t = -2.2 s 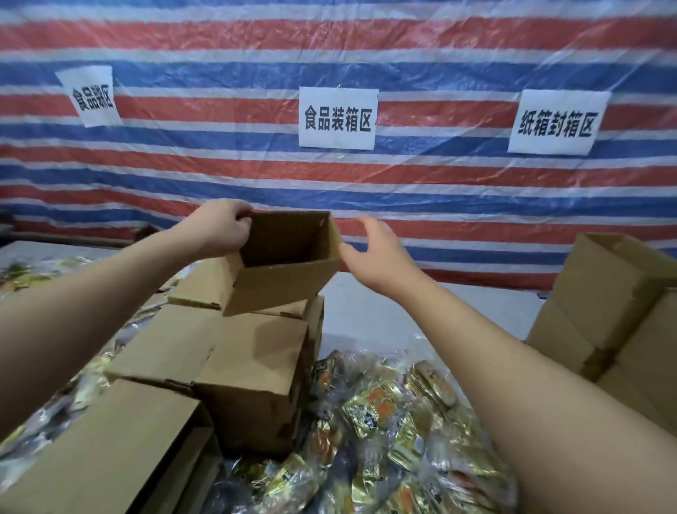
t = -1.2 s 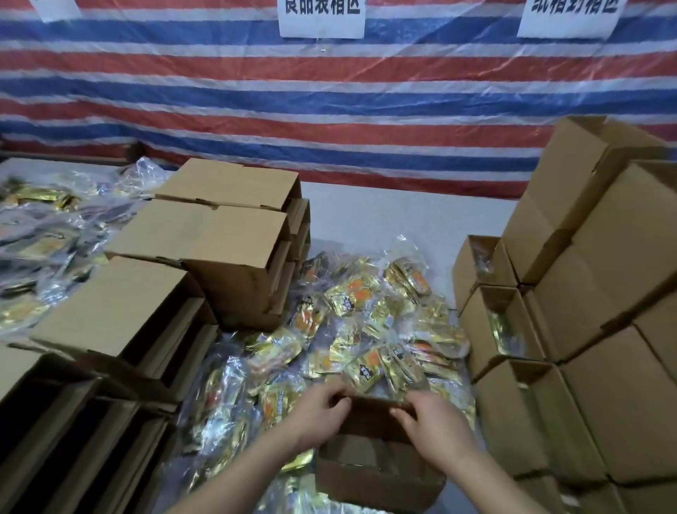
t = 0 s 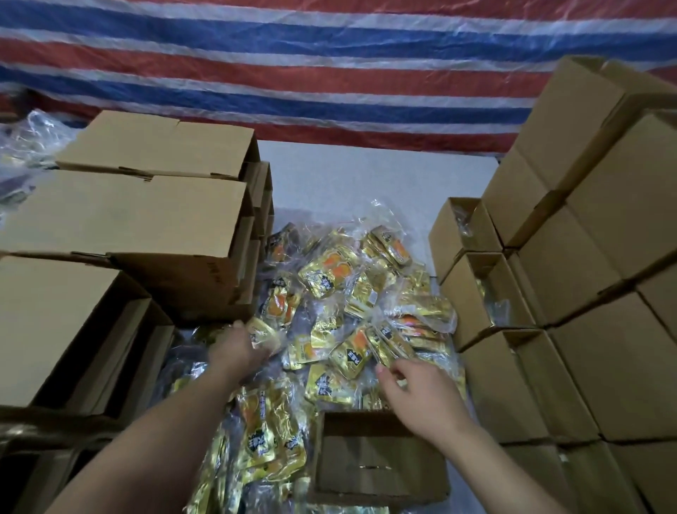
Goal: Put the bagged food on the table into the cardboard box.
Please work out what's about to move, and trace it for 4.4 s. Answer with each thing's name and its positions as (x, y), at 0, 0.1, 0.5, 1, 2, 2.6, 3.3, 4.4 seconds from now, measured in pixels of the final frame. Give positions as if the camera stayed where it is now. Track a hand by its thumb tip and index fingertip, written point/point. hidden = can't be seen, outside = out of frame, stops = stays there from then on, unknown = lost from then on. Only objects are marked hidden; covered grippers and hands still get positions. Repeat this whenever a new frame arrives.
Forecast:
small open cardboard box: (379, 458) (379, 458) (379, 458) (379, 458) (377, 481) (381, 484) (379, 471) (385, 429)
clear bag of gold snack packets: (257, 337) (260, 339) (263, 333) (336, 271) (375, 385) (350, 424) (350, 445) (376, 445)
left hand: (273, 345)/(241, 328) (277, 353)/(241, 326) (271, 336)/(258, 325) (350, 241)/(330, 251) (336, 404)/(341, 404) (325, 404)/(338, 424) (328, 405)/(338, 422) (336, 378)/(347, 391)
right hand: (377, 364)/(389, 386) (374, 364)/(387, 387) (373, 358)/(384, 378) (324, 301)/(364, 237) (368, 453)/(361, 416) (371, 473)/(352, 456) (348, 472)/(359, 482) (386, 388)/(398, 417)

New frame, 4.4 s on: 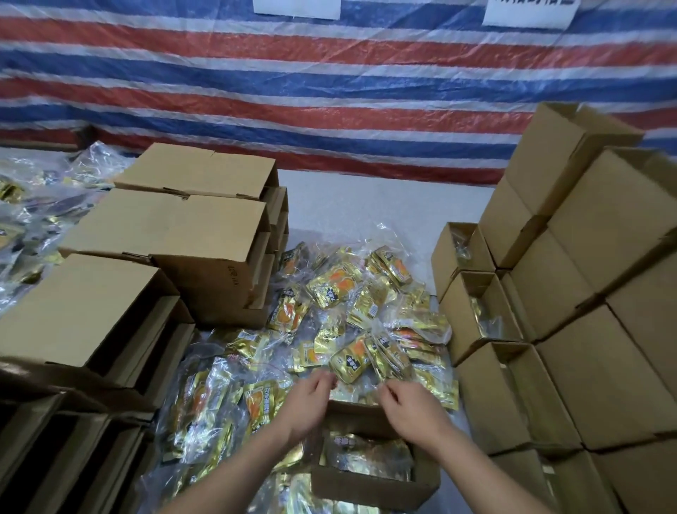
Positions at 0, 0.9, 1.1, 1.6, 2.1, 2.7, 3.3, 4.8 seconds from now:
clear bag of gold snack packets: (387, 356) (393, 372) (391, 374) (377, 357) (391, 292) (383, 286) (406, 309) (342, 449)
left hand: (332, 372)/(342, 385) (383, 365)/(401, 346) (380, 369)/(396, 342) (383, 358)/(380, 334) (397, 275)/(376, 275) (354, 226)/(369, 247) (384, 267)/(368, 270) (326, 398)/(333, 415)
right hand: (376, 383)/(386, 411) (431, 345)/(437, 366) (429, 349)/(433, 371) (428, 341)/(437, 367) (449, 284)/(411, 288) (430, 242)/(367, 240) (398, 299)/(379, 282) (338, 444)/(357, 465)

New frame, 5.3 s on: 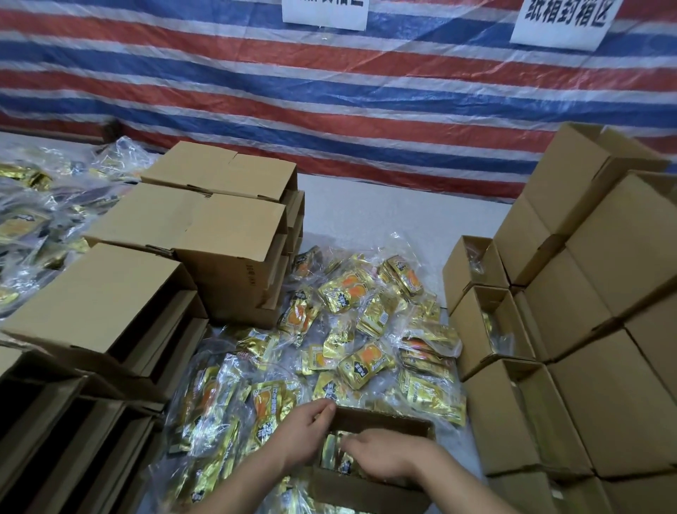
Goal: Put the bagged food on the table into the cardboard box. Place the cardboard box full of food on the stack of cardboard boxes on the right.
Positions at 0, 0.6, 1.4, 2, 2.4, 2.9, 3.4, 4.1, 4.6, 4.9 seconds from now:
small open cardboard box: (372, 462) (376, 460) (411, 368) (472, 256) (497, 227) (498, 236) (497, 238) (495, 239) (489, 245) (489, 245)
clear bag of gold snack packets: (344, 454) (500, 222) stops
left hand: (334, 403)/(341, 418) (339, 399)/(347, 414) (413, 321)/(367, 303) (471, 252)/(458, 251) (492, 217)/(499, 222) (495, 228)/(504, 233) (497, 231)/(506, 236) (497, 213)/(477, 227) (402, 250)/(402, 264) (355, 258)/(357, 270)
right hand: (338, 435)/(352, 466) (396, 411)/(392, 379) (462, 334)/(461, 338) (522, 257)/(521, 244) (525, 216)/(522, 210) (518, 224)/(511, 237) (513, 227)/(506, 237) (516, 223)/(513, 236) (451, 234)/(448, 235) (395, 248)/(393, 241)

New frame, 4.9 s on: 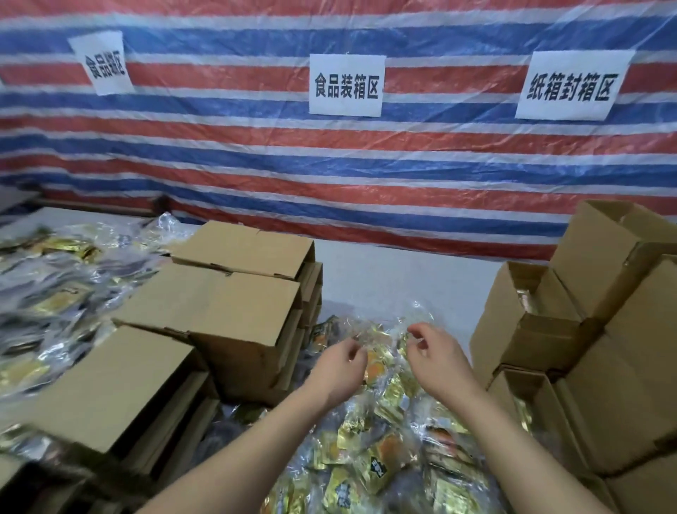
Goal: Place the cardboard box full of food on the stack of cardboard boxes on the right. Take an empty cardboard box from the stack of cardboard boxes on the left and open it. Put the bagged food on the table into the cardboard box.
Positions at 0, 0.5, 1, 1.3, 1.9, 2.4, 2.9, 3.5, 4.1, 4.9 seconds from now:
small open cardboard box: (21, 482) (21, 482) (21, 482) outside (190, 380) (399, 464) outside outside outside outside
clear bag of gold snack packets: (395, 394) (395, 394) (395, 394) (395, 394) (395, 394) (395, 394) (395, 394) (395, 394) (403, 389) (423, 369)
left hand: (364, 346)/(368, 359) (290, 358)/(298, 365) (69, 439)/(25, 383) (8, 501)/outside (217, 316)/(228, 305) (360, 403)/(354, 406) (332, 506)/(327, 511) (341, 502)/(336, 493) (404, 400)/(385, 383) (431, 391)/(405, 360)
right hand: (406, 336)/(405, 326) (327, 357)/(329, 342) (100, 435)/(106, 379) (22, 479)/(7, 424) (275, 318)/(259, 311) (462, 428)/(460, 432) outside outside (431, 408)/(426, 426) (455, 383)/(451, 387)

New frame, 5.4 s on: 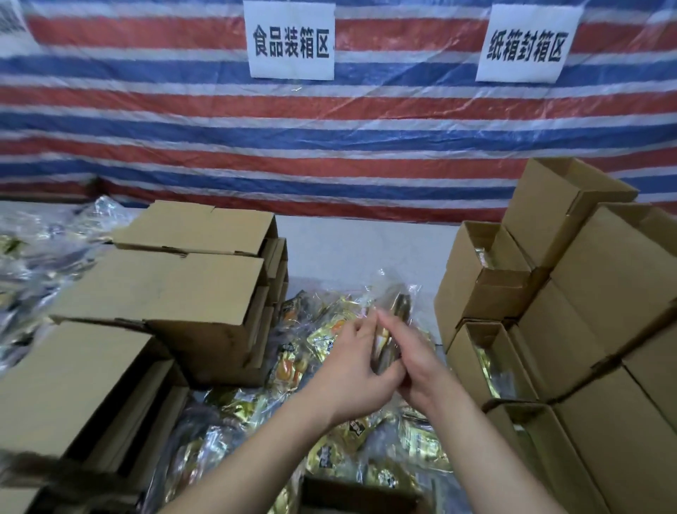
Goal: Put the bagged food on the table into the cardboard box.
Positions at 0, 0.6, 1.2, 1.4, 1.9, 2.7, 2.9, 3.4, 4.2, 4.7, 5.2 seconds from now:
small open cardboard box: (360, 498) outside outside outside outside outside stops
clear bag of gold snack packets: (389, 329) (360, 453) outside outside outside outside stops
clear bag of gold snack packets: (333, 333) (333, 333) (333, 333) (333, 333) (333, 333) (333, 333) (333, 333) (345, 332) (341, 325) (327, 332) (393, 297)
left hand: (406, 358)/(380, 303) (321, 472)/(326, 468) (328, 475)/(324, 499) (325, 475)/(325, 497) (323, 474)/(328, 492) (326, 451)/(331, 469) (329, 393)/(330, 404) (349, 352)/(336, 319) (350, 337)/(327, 313) (335, 339)/(314, 323) (395, 322)/(393, 303)
right hand: (372, 313)/(363, 319) (348, 492)/(353, 474) outside outside outside (372, 450)/(387, 483) (381, 424)/(392, 459) (396, 369)/(390, 382) (385, 361)/(378, 367) (362, 336)/(355, 343) (363, 289)/(366, 287)

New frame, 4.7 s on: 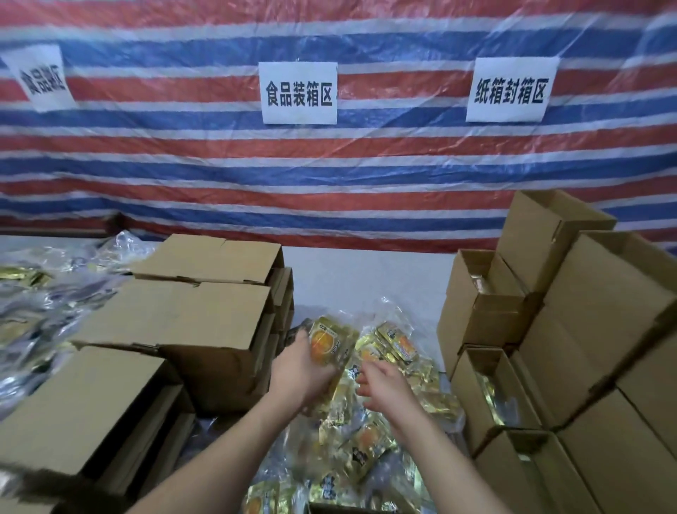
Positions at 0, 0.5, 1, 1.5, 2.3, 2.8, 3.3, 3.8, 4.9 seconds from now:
small open cardboard box: (344, 509) (344, 509) (344, 509) (344, 509) outside outside outside outside (410, 492)
clear bag of gold snack packets: (328, 355) (387, 319) (383, 366) (408, 411) outside outside outside outside (401, 448)
left hand: (336, 362)/(316, 346) (388, 342)/(386, 324) (374, 290)/(381, 295) (321, 405)/(326, 413) (323, 497)/(332, 506) (324, 497)/outside (324, 497)/outside (326, 496)/outside (359, 393)/(357, 387)
right hand: (361, 358)/(354, 366) (360, 312)/(363, 311) (352, 354)/(362, 335) (383, 434)/(380, 393) outside outside outside outside (432, 438)/(432, 428)

